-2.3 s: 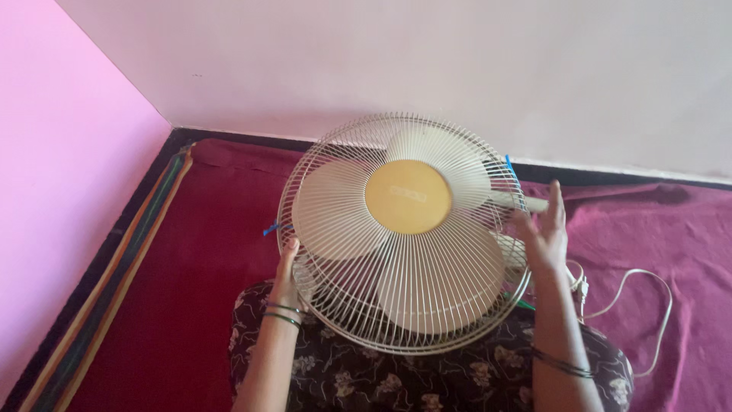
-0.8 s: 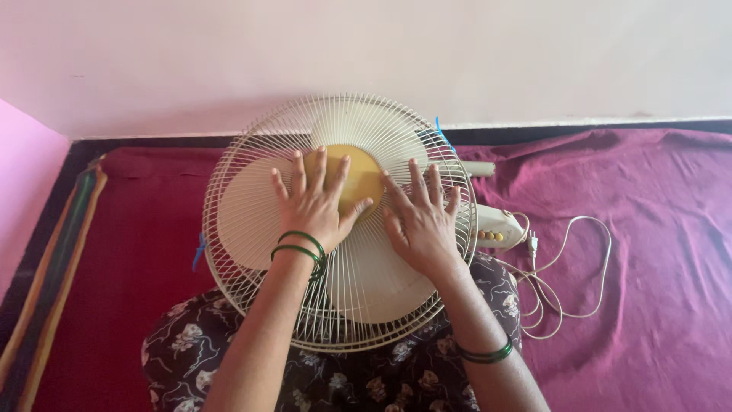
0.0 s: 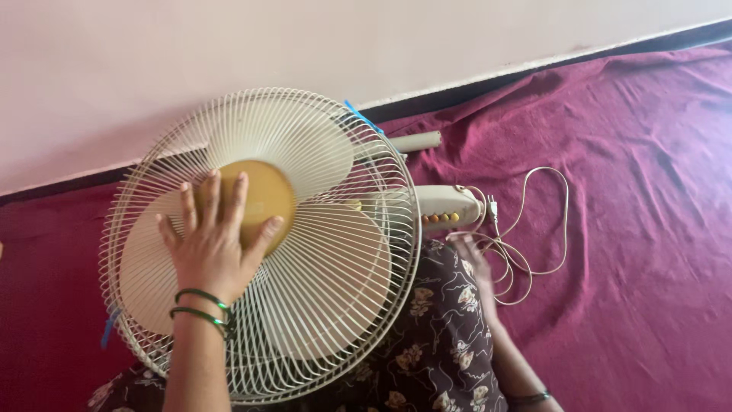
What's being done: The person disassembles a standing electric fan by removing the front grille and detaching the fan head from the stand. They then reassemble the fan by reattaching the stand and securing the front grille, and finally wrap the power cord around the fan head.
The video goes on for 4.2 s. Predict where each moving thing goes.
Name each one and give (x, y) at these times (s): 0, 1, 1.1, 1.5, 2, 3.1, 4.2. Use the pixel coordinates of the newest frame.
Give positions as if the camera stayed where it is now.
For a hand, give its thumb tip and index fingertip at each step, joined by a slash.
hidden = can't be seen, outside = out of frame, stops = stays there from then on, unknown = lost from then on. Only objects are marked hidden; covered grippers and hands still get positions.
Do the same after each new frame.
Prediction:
cream fan stand pole: (383, 148) (383, 148) (383, 148) (383, 148) (387, 148) (490, 136) (355, 209)
ribbed cream locking collar: hidden hidden hidden hidden hidden (373, 85) (339, 386)
green-handled screwdriver: hidden (477, 259) (489, 261) (478, 279) hidden hidden hidden
left hand: (278, 223)/(242, 175) (284, 222)/(241, 173) (283, 223)/(241, 175) (283, 226)/(241, 177) (280, 224)/(234, 174) (244, 238)/(210, 187) outside
right hand: (445, 267)/(443, 247) (482, 266)/(484, 252) (488, 267)/(494, 258) (494, 210)/(494, 198) (384, 144)/(381, 129) (544, 182)/(557, 163) (334, 154)/(338, 121)

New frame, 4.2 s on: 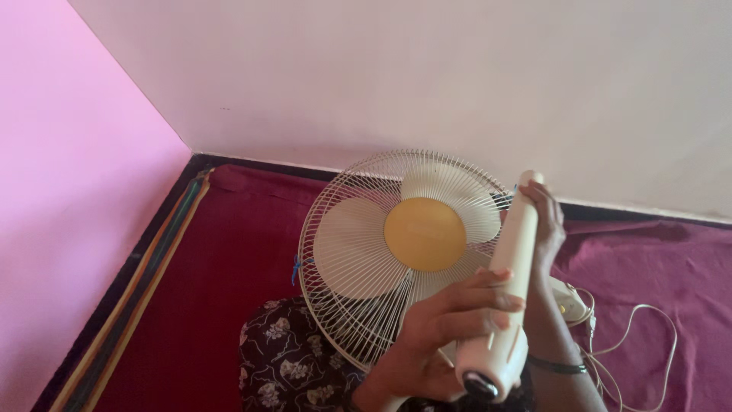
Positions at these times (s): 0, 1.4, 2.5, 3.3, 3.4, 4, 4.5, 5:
cream fan stand pole: (515, 254) (478, 239) (460, 236) (450, 229) (452, 230) (442, 248) (441, 273) (437, 275)
ribbed cream locking collar: (489, 364) (455, 291) (431, 289) (387, 282) (383, 281) (350, 270) (319, 242) (320, 236)
left hand: (501, 380)/(500, 320) (486, 324)/(449, 265) (448, 324)/(419, 274) (408, 301)/(379, 267) (405, 294)/(376, 265) (382, 278)/(364, 242) (324, 223)/(321, 204) (314, 204)/(311, 200)
right hand: (506, 211)/(525, 190) (479, 228)/(482, 205) (452, 241)/(461, 215) (452, 253)/(442, 223) (445, 253)/(440, 227) (437, 257)/(431, 233) (430, 269)/(424, 244) (417, 266)/(413, 243)

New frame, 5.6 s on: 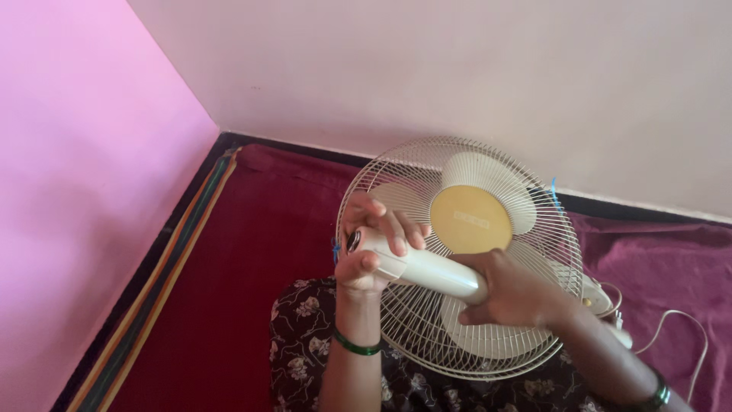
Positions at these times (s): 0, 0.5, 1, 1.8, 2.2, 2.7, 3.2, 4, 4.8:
cream fan stand pole: (494, 291) (490, 296) (497, 291) (509, 308) (501, 308) (511, 270) (506, 293) (530, 275) (531, 253)
ribbed cream locking collar: (379, 252) (382, 247) (382, 241) (400, 265) (398, 254) (398, 234) (398, 259) (411, 257) (411, 242)
left hand: (373, 255)/(380, 216) (386, 220)/(375, 201) (379, 205)/(362, 190) (408, 266)/(405, 229) (409, 232)/(394, 207) (392, 198)/(375, 194) (377, 266)/(414, 208) (354, 231)/(414, 205) (332, 224)/(394, 208)
right hand: (459, 319)/(439, 268) (444, 308)/(450, 277) (454, 293)/(457, 258) (465, 329)/(454, 281) (453, 314)/(454, 272) (476, 264)/(480, 245) (471, 321)/(460, 276) (492, 278)/(487, 255) (501, 249)/(497, 235)

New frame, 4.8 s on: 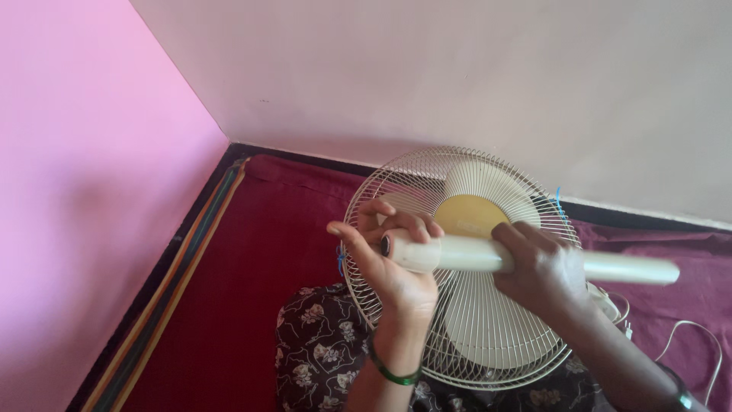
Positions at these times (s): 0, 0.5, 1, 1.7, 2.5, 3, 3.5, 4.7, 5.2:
cream fan stand pole: (531, 260) (533, 253) (534, 255) (546, 255) (552, 252) (555, 249) (586, 249) (588, 275) (564, 301)
ribbed cream locking collar: (412, 250) (418, 247) (415, 251) (418, 239) (398, 249) (401, 248) (398, 245) (419, 245) (428, 248)
left hand: (334, 232)/(396, 216) (434, 265)/(379, 218) (432, 256)/(417, 218) (432, 271)/(415, 211) (408, 257)/(407, 223) (411, 255)/(409, 221) (410, 257)/(398, 221) (447, 255)/(409, 225) (440, 271)/(416, 213)
right hand: (502, 257)/(497, 242) (509, 255)/(503, 232) (508, 253)/(500, 229) (513, 251)/(505, 227) (517, 246)/(534, 215) (525, 245)/(526, 209) (536, 239)/(523, 215) (525, 260)/(499, 223) (490, 296)/(490, 242)

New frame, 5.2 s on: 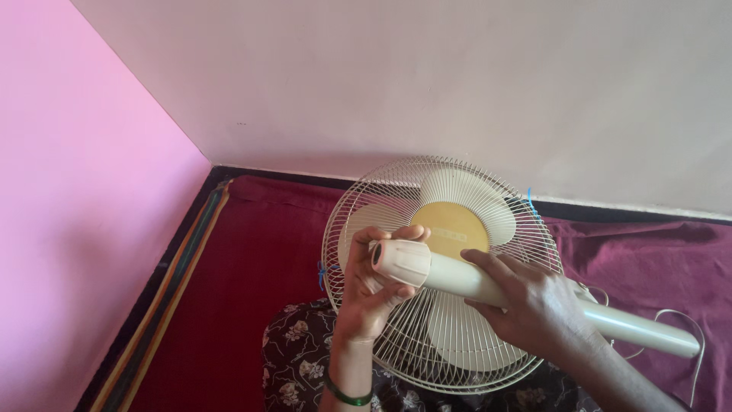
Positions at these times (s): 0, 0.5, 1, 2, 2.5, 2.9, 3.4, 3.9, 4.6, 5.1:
cream fan stand pole: (538, 302) (534, 316) (542, 310) (553, 304) (511, 335) (550, 308) (510, 339) (533, 312) (524, 326) (535, 313)
ribbed cream locking collar: (401, 262) (390, 274) (399, 258) (412, 245) (399, 308) (400, 248) (406, 300) (386, 260) (389, 265) (387, 254)
left hand: (412, 284)/(389, 228) (412, 273)/(387, 257) (400, 282)/(362, 209) (398, 291)/(357, 210) (409, 330)/(394, 290) (402, 268)/(379, 226) (407, 315)/(390, 296) (394, 251)/(377, 233) (403, 246)/(388, 231) (404, 249)/(385, 230)
right hand: (471, 301)/(466, 248) (462, 325)/(453, 267) (464, 311)/(463, 257) (481, 294)/(479, 245) (470, 363)/(455, 317) (475, 288)/(474, 244) (466, 367)/(451, 319) (464, 301)/(468, 258) (455, 323)/(457, 279) (467, 301)/(467, 260)

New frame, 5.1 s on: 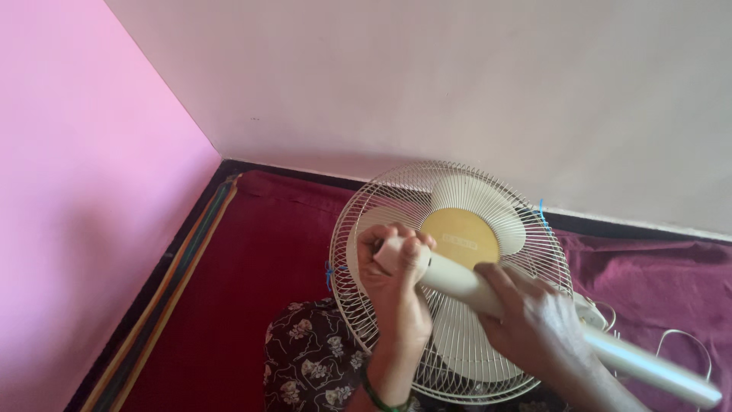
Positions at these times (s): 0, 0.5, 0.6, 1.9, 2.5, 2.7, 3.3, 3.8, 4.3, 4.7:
cream fan stand pole: (547, 325) (560, 322) (537, 334) (540, 326) (546, 320) (503, 339) (494, 314) (438, 299) (403, 275) (399, 292)
ribbed cream locking collar: (401, 257) (412, 249) (408, 267) (415, 262) (411, 253) (417, 276) (463, 209) (558, 211) (528, 233) (515, 273)
left hand: (419, 253)/(400, 234) (423, 249)/(398, 222) (423, 252)/(407, 238) (411, 258)/(410, 235) (421, 245)/(404, 231) (425, 267)/(413, 255) (480, 269)/(484, 220) (541, 285)/(507, 235) (479, 277)/(473, 245) (463, 300)/(461, 275)
right hand: (477, 309)/(479, 268) (491, 298)/(490, 265) (475, 328)/(474, 287) (474, 316)/(479, 275) (478, 304)/(482, 270) (463, 356)/(456, 307) (478, 325)/(472, 273) (567, 220)/(540, 174) (529, 256)/(509, 237) (514, 290)/(495, 249)

